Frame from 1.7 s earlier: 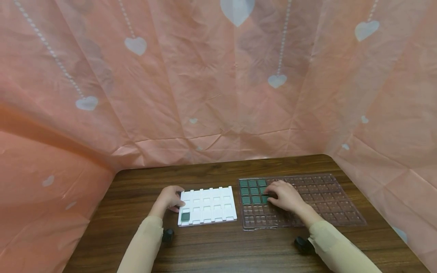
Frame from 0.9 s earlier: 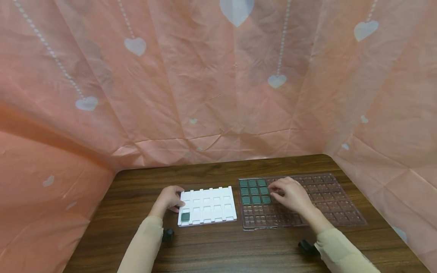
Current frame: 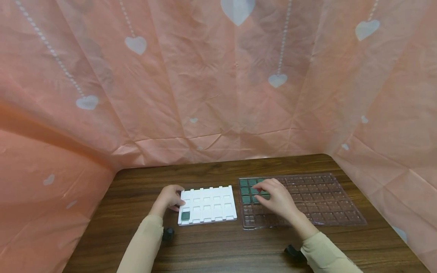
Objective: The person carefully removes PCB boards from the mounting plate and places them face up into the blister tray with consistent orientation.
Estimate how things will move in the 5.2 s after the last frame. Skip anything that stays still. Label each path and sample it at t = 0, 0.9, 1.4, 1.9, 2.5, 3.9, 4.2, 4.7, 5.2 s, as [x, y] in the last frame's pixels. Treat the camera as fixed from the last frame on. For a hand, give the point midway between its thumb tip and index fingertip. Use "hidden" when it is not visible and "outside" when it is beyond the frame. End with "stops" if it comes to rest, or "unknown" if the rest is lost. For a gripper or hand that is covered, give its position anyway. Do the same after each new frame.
right hand: [258, 193] [232, 197] [217, 200] [205, 202] [196, 207] [188, 215] stops

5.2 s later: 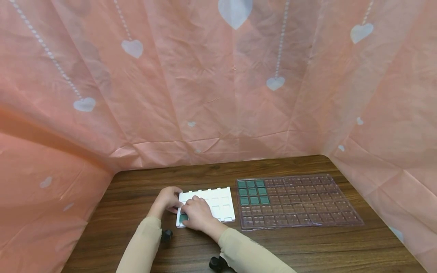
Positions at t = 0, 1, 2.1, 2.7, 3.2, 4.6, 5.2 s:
small green square PCB board: [184, 217] [185, 215] [199, 207] [210, 205] [224, 204] [248, 205] [247, 209]
right hand: [187, 218] [188, 215] [201, 208] [213, 206] [227, 205] [251, 206] [250, 209]

